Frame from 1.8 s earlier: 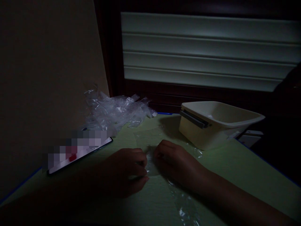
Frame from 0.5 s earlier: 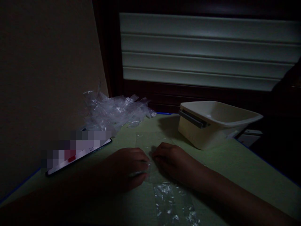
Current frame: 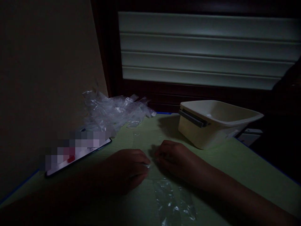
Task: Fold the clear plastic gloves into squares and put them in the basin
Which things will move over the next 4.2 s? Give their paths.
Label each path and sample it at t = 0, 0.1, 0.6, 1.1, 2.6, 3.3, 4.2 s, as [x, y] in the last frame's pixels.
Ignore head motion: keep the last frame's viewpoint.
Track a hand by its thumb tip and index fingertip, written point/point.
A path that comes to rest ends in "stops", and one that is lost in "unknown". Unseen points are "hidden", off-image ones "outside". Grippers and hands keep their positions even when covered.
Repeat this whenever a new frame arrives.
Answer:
clear plastic glove: [161, 178] [161, 178] [160, 177] [159, 178] [158, 175] [158, 173] [157, 170]
left hand: [146, 173]/[148, 177] [146, 169]/[147, 175] [147, 176]/[145, 181] [146, 178]/[145, 182] [146, 176]/[151, 176] [148, 180]/[149, 182] [149, 178]/[156, 179]
right hand: [159, 159]/[154, 162] [160, 160]/[156, 163] [160, 161]/[156, 164] [173, 181]/[158, 182] [156, 165]/[152, 166] [160, 154]/[160, 158] [157, 155]/[155, 158]

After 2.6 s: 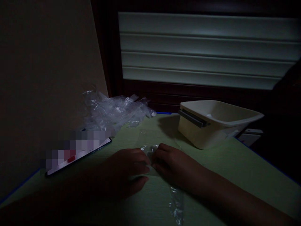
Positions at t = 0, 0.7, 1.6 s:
left hand: [146, 176]/[151, 176] [147, 180]/[148, 182] [149, 178]/[156, 179]
right hand: [156, 165]/[152, 166] [160, 154]/[160, 158] [157, 155]/[155, 158]

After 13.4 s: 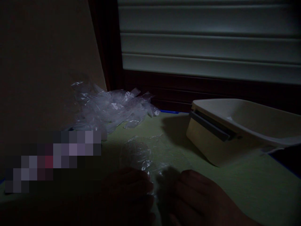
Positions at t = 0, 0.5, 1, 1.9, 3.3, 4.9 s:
clear plastic glove: [154, 176] [152, 175] [151, 175] [150, 177] [158, 184] [158, 187]
right hand: [170, 202]/[171, 215] [177, 194]/[177, 206] [167, 199]/[162, 182] [170, 175]/[163, 158] [178, 153]/[172, 148] [178, 148]/[178, 139]

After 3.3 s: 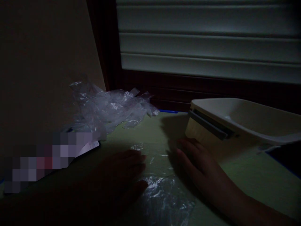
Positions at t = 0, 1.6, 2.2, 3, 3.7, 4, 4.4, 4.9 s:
clear plastic glove: [158, 183] [158, 186] [157, 187] [152, 188] [154, 187] [156, 187] [160, 183] [158, 181]
left hand: [143, 184]/[147, 168] [132, 148]/[134, 142] [126, 152]/[134, 155] [125, 162]/[138, 159] [124, 164]/[136, 160] [126, 159]/[137, 154] [136, 153]/[138, 151] [136, 154]/[137, 154]
right hand: [177, 152]/[171, 147] [177, 147]/[177, 138] [186, 156]/[174, 153] [149, 160]/[141, 160] [193, 161]/[177, 155] [182, 154]/[174, 156] [188, 152]/[185, 153] [182, 156]/[180, 145]

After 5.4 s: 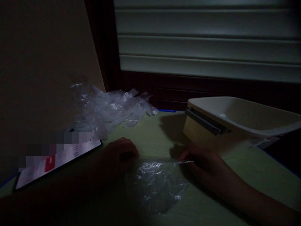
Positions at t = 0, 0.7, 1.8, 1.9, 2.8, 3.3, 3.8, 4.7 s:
clear plastic glove: [157, 182] [154, 183] [154, 182] [156, 182] [156, 179] [158, 176] [158, 181] [154, 187]
left hand: [133, 155]/[135, 159] [133, 157]/[138, 164] [128, 167]/[139, 165] [125, 167]/[139, 165] [141, 166]/[144, 147] [138, 166]/[143, 155] [136, 166]/[138, 170] [136, 179]/[145, 183]
right hand: [190, 162]/[181, 164] [175, 199]/[159, 172] [175, 207]/[164, 166] [194, 207]/[179, 166] [180, 163]/[180, 169] [178, 169]/[174, 155] [187, 174]/[182, 176] [173, 203]/[159, 190]

